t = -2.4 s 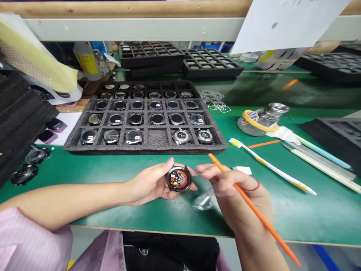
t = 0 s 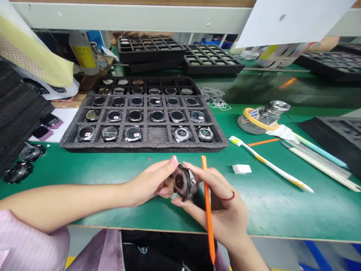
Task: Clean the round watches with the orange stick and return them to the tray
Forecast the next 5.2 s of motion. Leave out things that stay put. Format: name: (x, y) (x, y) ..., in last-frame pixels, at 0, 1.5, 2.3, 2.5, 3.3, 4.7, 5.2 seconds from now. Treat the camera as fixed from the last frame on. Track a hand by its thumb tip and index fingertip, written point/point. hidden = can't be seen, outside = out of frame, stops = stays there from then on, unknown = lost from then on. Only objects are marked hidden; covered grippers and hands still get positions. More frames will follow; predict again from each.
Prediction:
round black smartwatch: (184, 182) (173, 179) (178, 179) (178, 179) (179, 179) (179, 183) (178, 183)
long orange stick: (209, 209) (335, 106) (233, 233) (237, 232) (242, 231) (252, 210) (241, 182)
left hand: (186, 156)/(182, 179) (180, 183)/(182, 180) (182, 182)/(186, 181) (182, 182)/(186, 181) (183, 182)/(186, 181) (186, 188)/(189, 185) (185, 192)/(185, 187)
right hand: (173, 196)/(185, 164) (316, 81)/(286, 96) (199, 199)/(201, 206) (199, 198)/(202, 204) (202, 195)/(203, 205) (198, 184)/(196, 187) (186, 177)/(187, 186)

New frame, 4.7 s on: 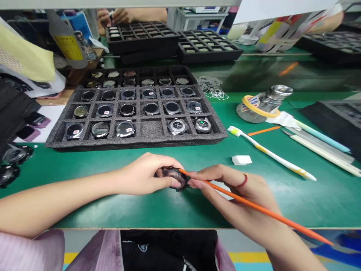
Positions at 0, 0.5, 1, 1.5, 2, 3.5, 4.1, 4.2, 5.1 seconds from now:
long orange stick: (253, 205) (241, 176) (242, 187) (260, 193) (236, 186) (265, 226) (247, 212) (259, 224) (243, 200)
left hand: (182, 184)/(186, 180) (181, 188)/(182, 183) (181, 186)/(185, 177) (180, 187)/(183, 178) (182, 187)/(184, 178) (183, 191)/(184, 180) (182, 190)/(184, 177) (182, 190)/(184, 178) (183, 190)/(186, 172)
right hand: (195, 179)/(192, 183) (181, 172)/(183, 182) (191, 175)/(192, 183) (198, 176)/(198, 184) (192, 177)/(196, 186) (204, 193)/(206, 198) (201, 188)/(207, 196) (202, 188)/(206, 197) (195, 182)/(202, 191)

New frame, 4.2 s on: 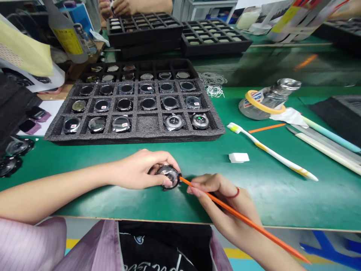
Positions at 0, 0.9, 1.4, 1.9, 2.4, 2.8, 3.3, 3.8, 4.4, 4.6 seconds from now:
long orange stick: (241, 218) (228, 194) (225, 232) (230, 214) outside (344, 80) (358, 68) (225, 173) (231, 206) (237, 225)
right hand: (190, 183)/(194, 191) (183, 177)/(190, 185) (188, 189)/(190, 198) (188, 187)/(190, 196) (306, 104)/(292, 106) (299, 77)/(289, 83) (298, 75)/(288, 83) (177, 170)/(183, 178) (186, 181)/(193, 194) (190, 185)/(199, 200)

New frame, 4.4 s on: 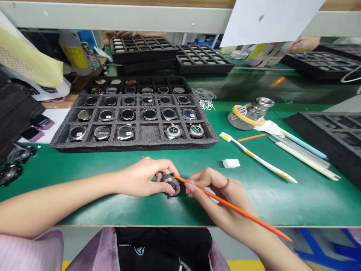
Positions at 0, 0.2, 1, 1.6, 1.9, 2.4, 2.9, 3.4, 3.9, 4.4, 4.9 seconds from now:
round black smartwatch: (171, 184) (172, 185) (173, 183) (171, 181) (169, 183) (168, 180) (169, 181) (166, 182) (162, 181) (163, 177) (168, 186)
long orange stick: (231, 207) (238, 225) (224, 225) (226, 245) (247, 231) (221, 218) (209, 235) (228, 244) (214, 228) (227, 236) (233, 226)
left hand: (177, 192)/(177, 183) (177, 192)/(178, 183) (179, 191)/(178, 180) (177, 189)/(176, 176) (175, 189)/(183, 181) (174, 189)/(178, 178) (175, 187)/(177, 178) (175, 188)/(174, 177) (171, 192)/(171, 180) (174, 188)/(165, 174) (176, 196)/(174, 184)
right hand: (190, 185)/(198, 198) (194, 190)/(202, 204) (193, 196)/(199, 208) (192, 205)/(193, 216) (206, 196)/(202, 194) (188, 194)/(189, 199) (188, 201)/(189, 207) (194, 206)/(195, 213) (183, 196)/(183, 199) (190, 202)/(190, 209) (187, 195)/(190, 198)

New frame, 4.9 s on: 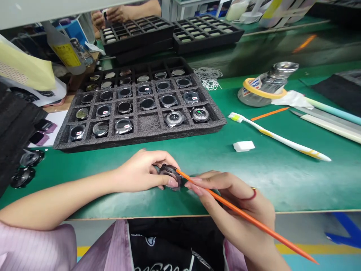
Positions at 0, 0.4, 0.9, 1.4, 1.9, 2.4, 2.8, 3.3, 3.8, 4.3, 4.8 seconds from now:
round black smartwatch: (171, 177) (171, 174) (169, 172) (168, 169) (168, 167) (169, 165) (168, 170) (171, 172) (166, 167) (174, 174) (172, 171)
long orange stick: (244, 215) (223, 222) (221, 220) (195, 230) (218, 219) (207, 226) (223, 200) (210, 192) (225, 199) (216, 195) (290, 142)
left hand: (180, 186)/(177, 174) (179, 183)/(174, 173) (178, 179)/(173, 170) (183, 175)/(177, 170) (182, 162)/(175, 164) (182, 160)/(174, 162) (184, 187)/(181, 160) (181, 191)/(186, 162) (184, 180)/(170, 159) (182, 190)/(181, 166) (179, 182)/(184, 165)
right hand: (191, 184)/(193, 187) (194, 190)/(194, 196) (194, 193)/(194, 200) (179, 200)/(173, 209) (190, 185)/(189, 189) (184, 196)/(184, 202) (197, 171)/(191, 164) (181, 167)/(185, 168) (193, 171)/(191, 167) (180, 172)/(185, 175) (269, 129)/(264, 131)

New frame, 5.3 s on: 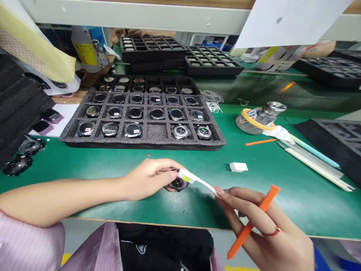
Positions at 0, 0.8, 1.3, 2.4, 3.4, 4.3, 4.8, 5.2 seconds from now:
round black smartwatch: (178, 181) (180, 181) (177, 177) (178, 181) (178, 183) (176, 175) (172, 173) (169, 174)
long orange stick: (254, 221) (295, 226) hidden (244, 227) (249, 234) (271, 240) (259, 238) (245, 226)
white and yellow toothbrush: (219, 194) (249, 191) hidden (216, 194) (221, 201) (239, 207) (231, 206) (220, 197)
left hand: (182, 174)/(190, 176) (185, 188)/(184, 181) (182, 183)/(179, 176) (188, 179)/(188, 179) (187, 183)/(184, 180) (183, 175)/(177, 169) (182, 178)/(182, 162) (182, 186)/(171, 173)
right hand: (225, 201)/(215, 196) (244, 209)/(225, 193) unknown

